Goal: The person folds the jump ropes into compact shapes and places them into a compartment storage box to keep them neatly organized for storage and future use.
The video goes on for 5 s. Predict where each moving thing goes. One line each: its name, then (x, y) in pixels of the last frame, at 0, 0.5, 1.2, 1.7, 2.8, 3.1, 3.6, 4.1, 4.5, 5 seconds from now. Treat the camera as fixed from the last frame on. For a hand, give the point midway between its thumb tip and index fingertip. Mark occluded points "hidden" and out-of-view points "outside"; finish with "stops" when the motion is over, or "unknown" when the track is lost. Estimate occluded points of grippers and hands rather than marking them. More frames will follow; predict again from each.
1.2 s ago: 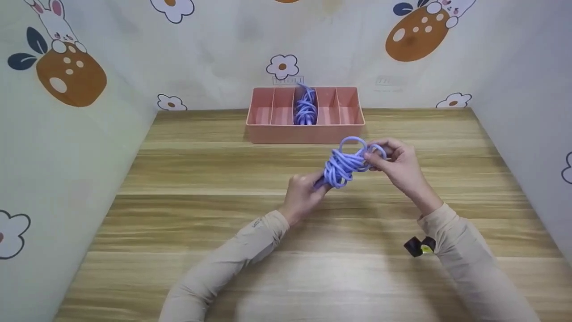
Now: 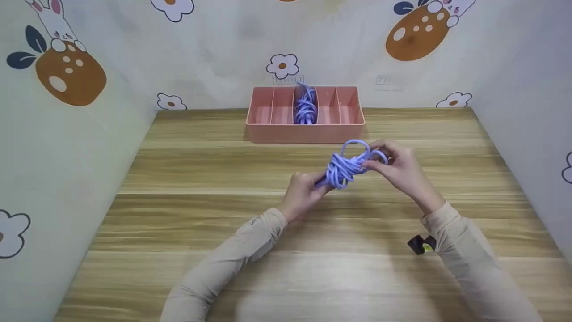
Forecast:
bundled blue jump rope: (345, 168) (348, 179) (339, 176) (336, 169) (340, 166) (341, 161) (339, 159) (326, 156) (320, 150) (330, 138)
left hand: (332, 184) (331, 190) (321, 191) (320, 184) (324, 177) (324, 174) (329, 176) (322, 172) (316, 162) (328, 153)
right hand: (361, 162) (362, 168) (358, 163) (353, 161) (361, 157) (358, 156) (353, 156) (345, 168) (330, 185) (331, 164)

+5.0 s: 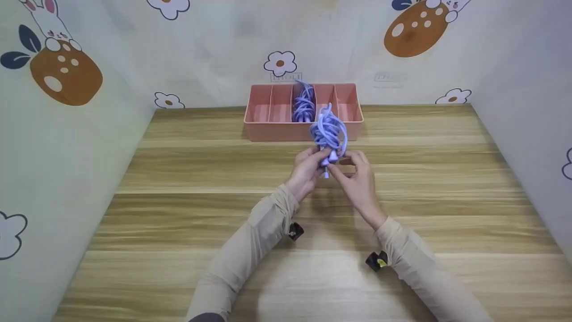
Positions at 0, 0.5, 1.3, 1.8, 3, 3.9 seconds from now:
bundled blue jump rope: (328, 136) (329, 123) (328, 100) (328, 95) (324, 96) hidden
left hand: (326, 151) (326, 137) (325, 114) (325, 116) (318, 113) unknown
right hand: (329, 162) (329, 146) (332, 115) (331, 109) (325, 111) unknown

